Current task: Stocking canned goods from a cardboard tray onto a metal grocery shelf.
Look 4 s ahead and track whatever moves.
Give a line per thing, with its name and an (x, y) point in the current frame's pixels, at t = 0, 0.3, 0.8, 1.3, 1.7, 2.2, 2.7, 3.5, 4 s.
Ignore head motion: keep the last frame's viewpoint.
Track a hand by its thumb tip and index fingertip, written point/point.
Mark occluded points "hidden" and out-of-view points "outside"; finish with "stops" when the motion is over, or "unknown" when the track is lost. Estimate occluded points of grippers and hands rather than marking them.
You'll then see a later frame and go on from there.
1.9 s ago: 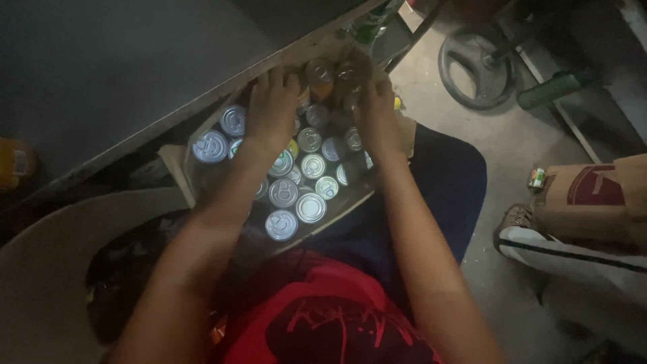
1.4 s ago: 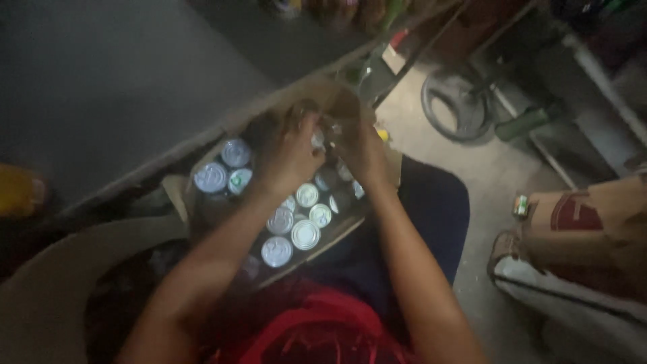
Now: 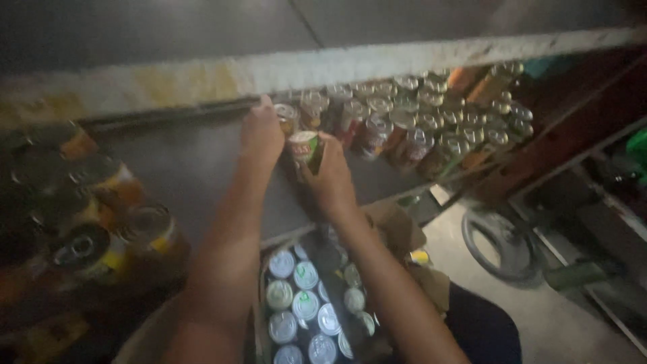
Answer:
green 555 can: (304, 152) (309, 151) (328, 129) (329, 123) (325, 120) stops
orange can with gold pull-tab lid: hidden hidden hidden hidden hidden hidden (334, 264) (333, 262) (354, 262)
white can with green-marked lid: (328, 289) (328, 289) (328, 289) (328, 289) (328, 289) (328, 289) (328, 289) (346, 281) (384, 269)
left hand: (272, 117)/(267, 105) (281, 116)/(266, 90) (279, 108)/(278, 103) (296, 110)/(284, 97) (305, 84)/(292, 79) (400, 252)/(399, 240) (324, 258)/(344, 250) (316, 271)/(345, 249) (354, 276)/(345, 264)
right hand: (301, 163)/(322, 135) (305, 169)/(317, 137) (320, 137)/(340, 124) (321, 137)/(341, 123) (376, 167)/(385, 148) (435, 250)/(438, 237) (342, 304)/(345, 276) (354, 293)/(359, 267) (371, 277)/(389, 251)

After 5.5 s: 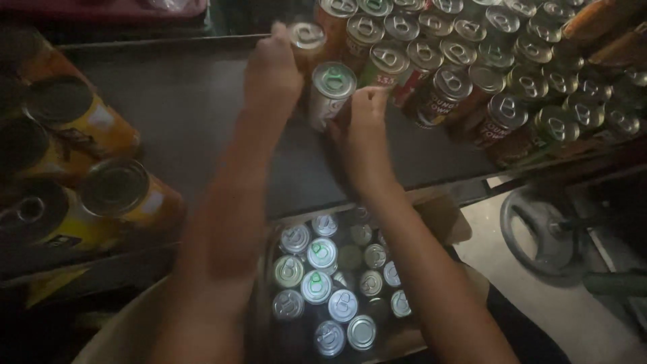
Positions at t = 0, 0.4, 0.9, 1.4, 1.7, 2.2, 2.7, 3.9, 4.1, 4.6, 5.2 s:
orange can with gold pull-tab lid: (306, 43) hidden hidden hidden hidden hidden hidden (303, 20) stops
white can with green-marked lid: (331, 93) (327, 73) (335, 73) hidden hidden hidden hidden (329, 48) stops
green-label can with silver lid: (343, 304) (343, 304) (343, 304) (343, 304) (343, 304) (347, 326) hidden (296, 87) (289, 70) (291, 62) hidden
orange can with plain lid: (361, 333) (361, 333) (361, 333) (361, 333) (361, 333) (357, 354) (378, 332) (359, 107) (355, 99) (352, 91) hidden
left hand: (290, 64)/(281, 38) (296, 66)/(292, 46) (293, 62)/(295, 54) (426, 205)/(426, 190) (383, 348)/(392, 322) (340, 338)/(360, 312) (369, 325)/(383, 306) (299, 105)/(272, 70) (287, 91)/(268, 59) (280, 78)/(256, 39) (383, 311)/(390, 293)
right hand: (335, 125)/(352, 97) (314, 121)/(307, 86) (328, 123)/(327, 76) (502, 235)/(506, 220) (413, 357)/(409, 321) outside/(376, 325) (367, 351)/(381, 326) (348, 134)/(375, 117) (340, 121)/(364, 117) (351, 126)/(370, 113) (393, 311)/(395, 287)

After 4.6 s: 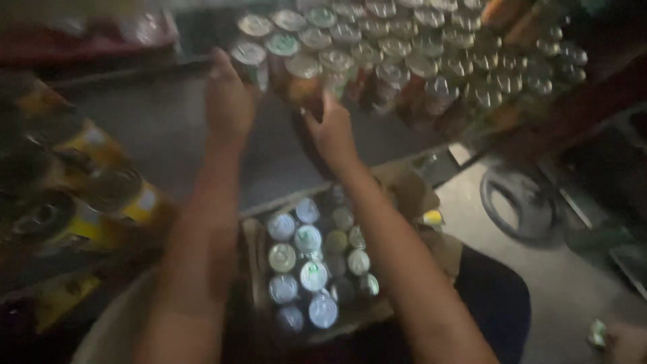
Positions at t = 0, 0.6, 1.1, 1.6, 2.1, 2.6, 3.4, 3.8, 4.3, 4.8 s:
white can with green-marked lid: (314, 275) (314, 275) (333, 260) (353, 243) (377, 223) (374, 115) (371, 96) hidden hidden hidden
red-label pull-tab can: (322, 310) (322, 310) (313, 320) (326, 294) (399, 233) (404, 125) (420, 112) hidden hidden hidden
dark can with yellow stripe: (334, 203) (334, 203) (334, 203) (334, 203) (334, 203) (334, 203) hidden hidden (330, 199) (350, 210)
left hand: (243, 80)/(217, 49) (350, 240)/(353, 224) (324, 286)/(324, 269) (324, 266)/(324, 256) (372, 241)/(384, 203) (378, 127)/(370, 81) (365, 112)/(343, 73) (384, 171)/(379, 154) (324, 219)/(334, 189) (344, 225)/(352, 207)
right hand: (308, 108)/(323, 96) (369, 256)/(369, 238) (319, 333)/(321, 309) (336, 301)/(342, 269) (391, 246)/(408, 211) (392, 140)/(425, 109) (408, 125)/(432, 113) (431, 164)/(441, 159) (375, 208)/(379, 184) (386, 211)/(388, 181)

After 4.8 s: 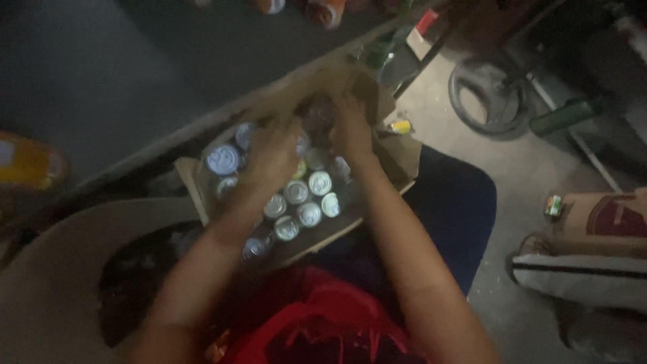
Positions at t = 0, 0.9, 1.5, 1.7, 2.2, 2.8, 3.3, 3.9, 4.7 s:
dark can with yellow stripe: (290, 131) (224, 23) outside outside hidden hidden hidden outside outside
bright orange pull-tab can: (319, 114) (286, 34) (306, 7) (310, 5) hidden hidden (288, 4) stops
dark-label can with silver lid: (253, 141) (253, 141) (253, 141) (253, 141) hidden hidden (288, 132) (90, 45) outside
white can with green-marked lid: (260, 173) (260, 173) (260, 173) (260, 173) (262, 175) (263, 177) (325, 124) (180, 56) outside
left hand: (289, 150)/(295, 128) (238, 57)/outside (233, 18)/outside (237, 17)/outside (279, 157)/(280, 147) (245, 151)/(246, 121) (273, 141)/(277, 86) (129, 67)/outside outside
right hand: (336, 128)/(334, 93) (273, 67)/outside (301, 34)/(331, 8) (315, 32)/(332, 4) (295, 143)/(295, 125) (268, 191)/(270, 155) (320, 141)/(334, 100) (192, 82)/(196, 7) (138, 83)/(122, 26)

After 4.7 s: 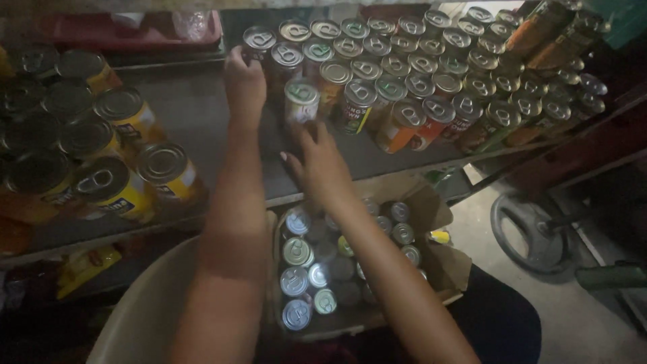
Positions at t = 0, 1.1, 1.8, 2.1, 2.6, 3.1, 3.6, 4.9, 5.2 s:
dark-label can with silver lid: (259, 47) hidden hidden hidden hidden (245, 39) (245, 39) hidden hidden
white can with green-marked lid: (301, 101) hidden hidden hidden (298, 81) stops
yellow-orange can with gold lid: (296, 251) hidden hidden hidden (276, 138) (247, 139) (233, 90) hidden hidden
dark can with yellow stripe: (296, 314) (296, 314) (295, 322) (310, 320) (331, 173) (278, 132) (257, 87) hidden hidden
pale-label can with silver lid: (294, 281) (294, 281) (294, 281) (294, 281) (294, 281) (294, 281) (294, 281) (294, 281) (280, 287)
left hand: (253, 60)/(240, 40) (405, 264)/(423, 261) (284, 275)/(300, 270) (309, 266)/(325, 256) (289, 163)/(285, 118) (244, 155)/(242, 97) (230, 93)/(226, 55) (322, 232)/(325, 229) (285, 239)/(287, 232)
right hand: (286, 158)/(294, 122) (347, 258)/(346, 240) (305, 315)/(280, 303) (332, 322)/(299, 299) (339, 208)/(334, 153) (280, 156)/(296, 132) (263, 109)/(271, 99) (306, 279)/(296, 257) (289, 307)/(283, 270)

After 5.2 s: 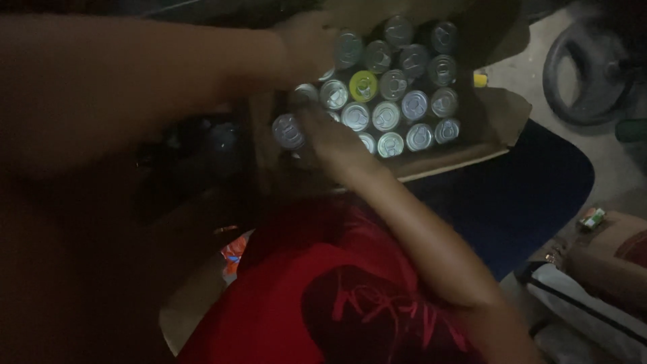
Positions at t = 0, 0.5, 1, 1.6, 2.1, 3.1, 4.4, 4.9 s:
red and white can: hidden (388, 39) outside outside outside hidden hidden hidden
pale-label can with silver lid: (290, 131) (356, 104) outside outside outside hidden hidden outside
small dark pull-tab can: hidden hidden hidden hidden hidden hidden (553, 37) outside
small can with silver lid: hidden hidden hidden hidden hidden hidden (532, 90) outside
left hand: (298, 73)/(301, 63) (356, 44)/outside outside outside outside (439, 84)/(458, 73) (497, 57)/(536, 23) outside
right hand: (301, 158)/(295, 114) (360, 132)/(374, 68) outside outside outside (469, 85)/(473, 84) (533, 112)/(570, 70) outside

